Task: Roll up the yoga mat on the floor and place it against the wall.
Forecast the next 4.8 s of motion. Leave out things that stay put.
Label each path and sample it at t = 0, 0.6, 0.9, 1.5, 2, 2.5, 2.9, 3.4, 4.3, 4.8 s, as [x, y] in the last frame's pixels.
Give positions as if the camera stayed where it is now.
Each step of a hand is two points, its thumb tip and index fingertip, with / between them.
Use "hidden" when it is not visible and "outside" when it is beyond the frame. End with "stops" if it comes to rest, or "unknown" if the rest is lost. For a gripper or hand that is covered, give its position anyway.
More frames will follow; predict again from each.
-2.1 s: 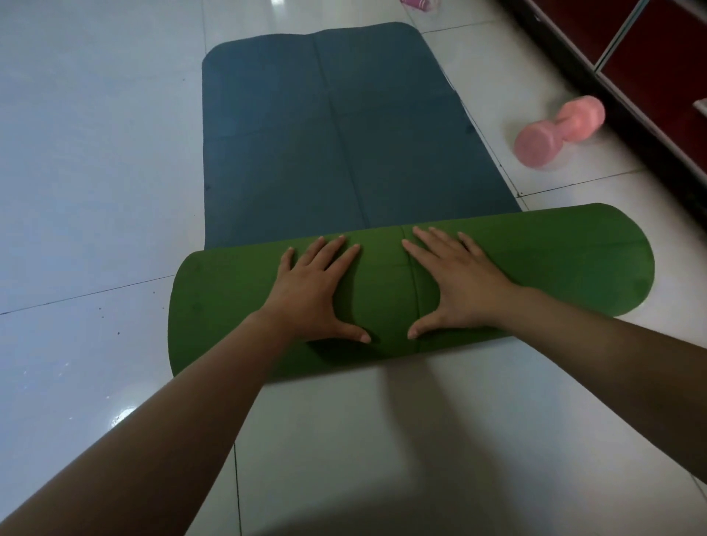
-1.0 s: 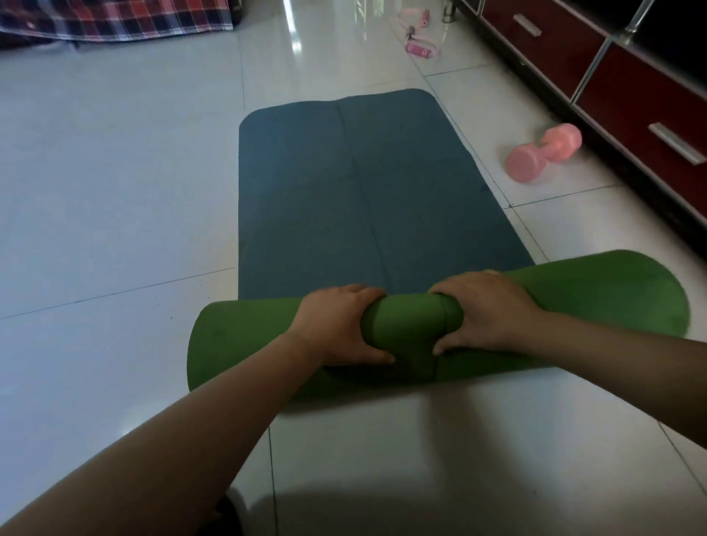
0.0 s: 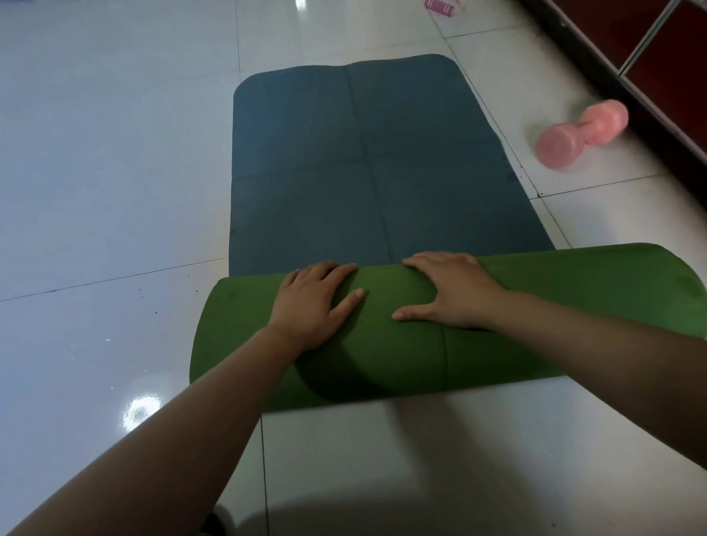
green and blue yoga mat: [403, 260] [403, 265] [403, 264] [401, 236] [397, 225] [398, 220] [396, 214] [397, 218] [409, 273] [403, 233]
left hand: [361, 290]/[354, 263] [349, 305]/[344, 270] [370, 311]/[364, 268] [375, 284]/[370, 249] [383, 277]/[373, 239] [389, 280]/[379, 240] [393, 280]/[378, 227] [387, 322]/[382, 247] [395, 361]/[393, 274] [390, 289]/[373, 229]
right hand: [391, 315]/[402, 258] [370, 329]/[389, 263] [397, 327]/[411, 272] [398, 280]/[412, 237] [408, 277]/[415, 223] [410, 301]/[416, 236] [409, 291]/[417, 218] [420, 321]/[414, 242] [437, 365]/[427, 274] [423, 249]/[442, 212]

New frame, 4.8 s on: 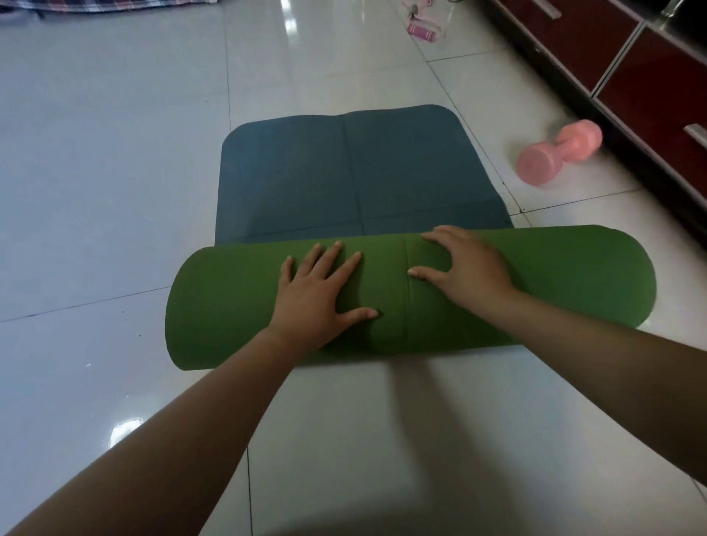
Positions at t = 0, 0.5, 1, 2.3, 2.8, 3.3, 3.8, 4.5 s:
green and blue yoga mat: [387, 252] [381, 242] [387, 242] [381, 307] [382, 283] [381, 269] [382, 262] [381, 255]
left hand: [374, 309]/[357, 249] [372, 301]/[358, 245] [367, 334]/[360, 254] [367, 375]/[355, 299] [380, 347]/[360, 266] [376, 305]/[362, 252] [379, 311]/[361, 241] [376, 314]/[363, 240]
right hand: [407, 268]/[425, 231] [396, 274]/[401, 237] [401, 330]/[404, 251] [410, 375]/[402, 294] [403, 315]/[411, 252] [405, 289]/[409, 238] [403, 297]/[409, 245] [399, 317]/[403, 233]

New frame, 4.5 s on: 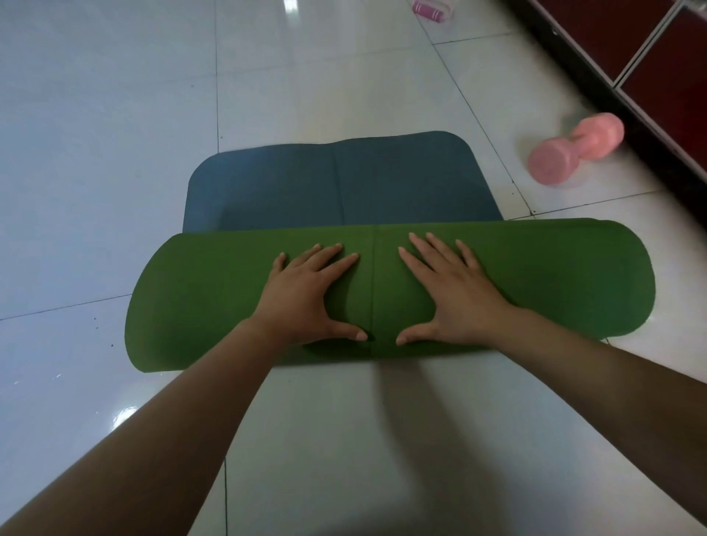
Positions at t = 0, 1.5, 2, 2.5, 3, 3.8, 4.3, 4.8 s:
green and blue yoga mat: [376, 267] [394, 323] [389, 298] [390, 283] [390, 277] [391, 284] [414, 380] [410, 341]
left hand: [368, 337]/[355, 248] [383, 360]/[374, 289] [390, 321]/[374, 250] [382, 303]/[372, 240] [377, 345]/[372, 243] [380, 339]/[373, 268] [404, 432]/[400, 338] [411, 375]/[397, 282]
right hand: [394, 338]/[401, 242] [421, 368]/[423, 274] [409, 324]/[421, 258] [410, 323]/[422, 238] [407, 340]/[419, 240] [411, 337]/[418, 264] [446, 439]/[449, 345] [437, 353]/[447, 264]

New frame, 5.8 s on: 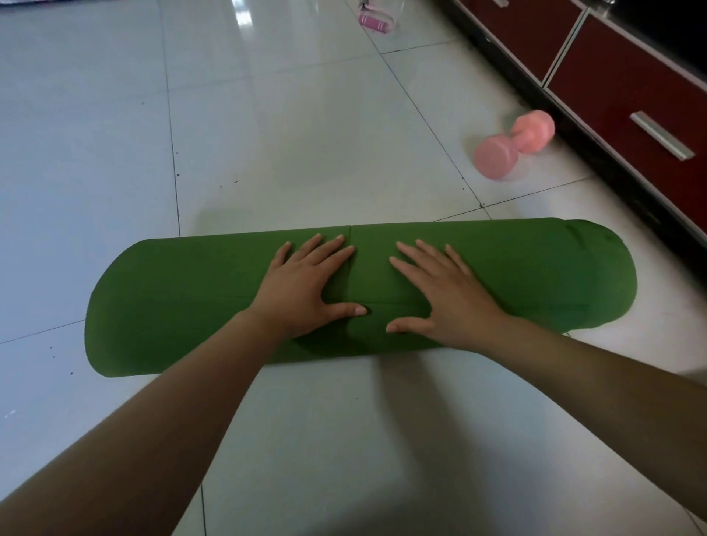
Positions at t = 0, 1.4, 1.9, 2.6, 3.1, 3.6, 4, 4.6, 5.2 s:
green and blue yoga mat: [360, 293] [344, 290] [340, 276] outside hidden hidden hidden hidden hidden
left hand: [370, 313]/[353, 240] [144, 290]/[101, 264] [135, 252]/[105, 233] unknown
right hand: [384, 324]/[388, 249] [249, 310]/[270, 235] [271, 300]/[291, 214] outside unknown

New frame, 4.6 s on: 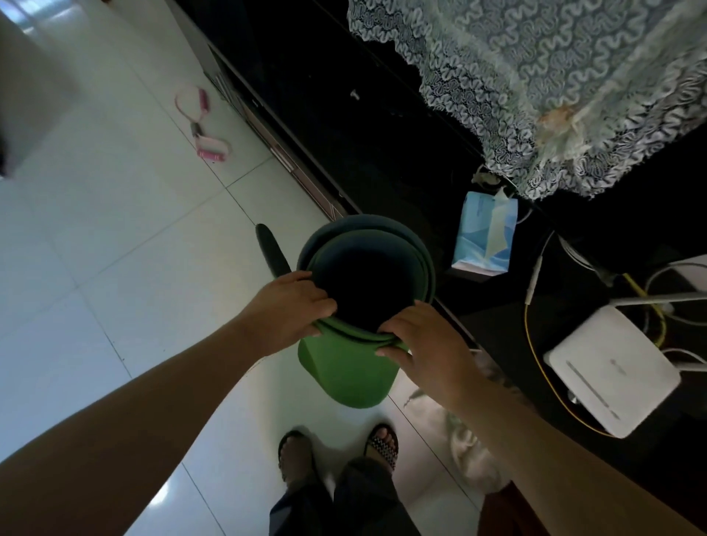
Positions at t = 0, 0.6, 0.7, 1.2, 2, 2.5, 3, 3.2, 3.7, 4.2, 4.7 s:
green and blue yoga mat: [359, 313] [133, 410] outside outside outside outside outside outside outside outside outside
left hand: [307, 348]/[322, 322] outside/[22, 457] outside outside outside outside outside outside outside outside outside

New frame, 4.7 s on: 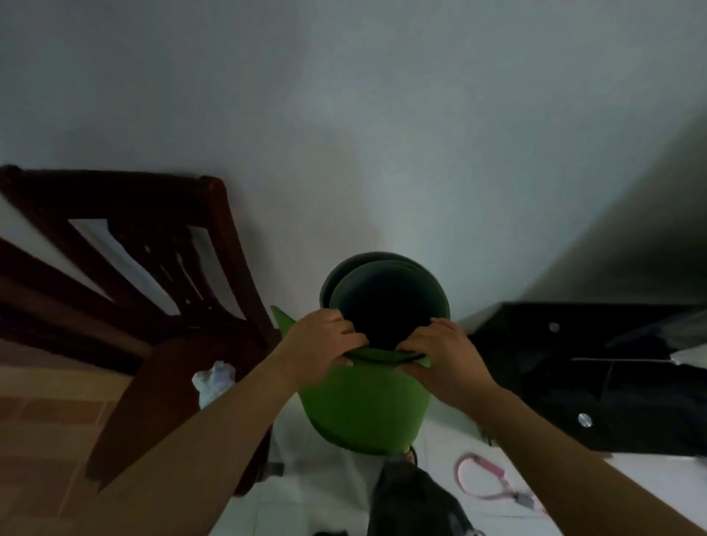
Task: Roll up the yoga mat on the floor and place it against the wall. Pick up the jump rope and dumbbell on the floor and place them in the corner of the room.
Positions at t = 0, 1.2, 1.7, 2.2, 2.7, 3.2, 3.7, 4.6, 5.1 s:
green and blue yoga mat: [373, 354] [335, 312] [327, 312] [329, 311] [322, 339] stops
left hand: [343, 377]/[359, 348] [310, 335]/[319, 322] [297, 336]/[302, 322] [311, 344]/[314, 324] [325, 330]/[330, 314] [335, 341]/[342, 327] [418, 395]/[420, 378] outside/[636, 524] [627, 502]/[624, 484]
right hand: [398, 369]/[395, 355] [341, 331]/[341, 327] [333, 328]/[334, 321] [330, 337]/[330, 322] [343, 334]/[350, 322] [350, 350]/[358, 338] [426, 412]/[436, 400] outside outside/[635, 531]

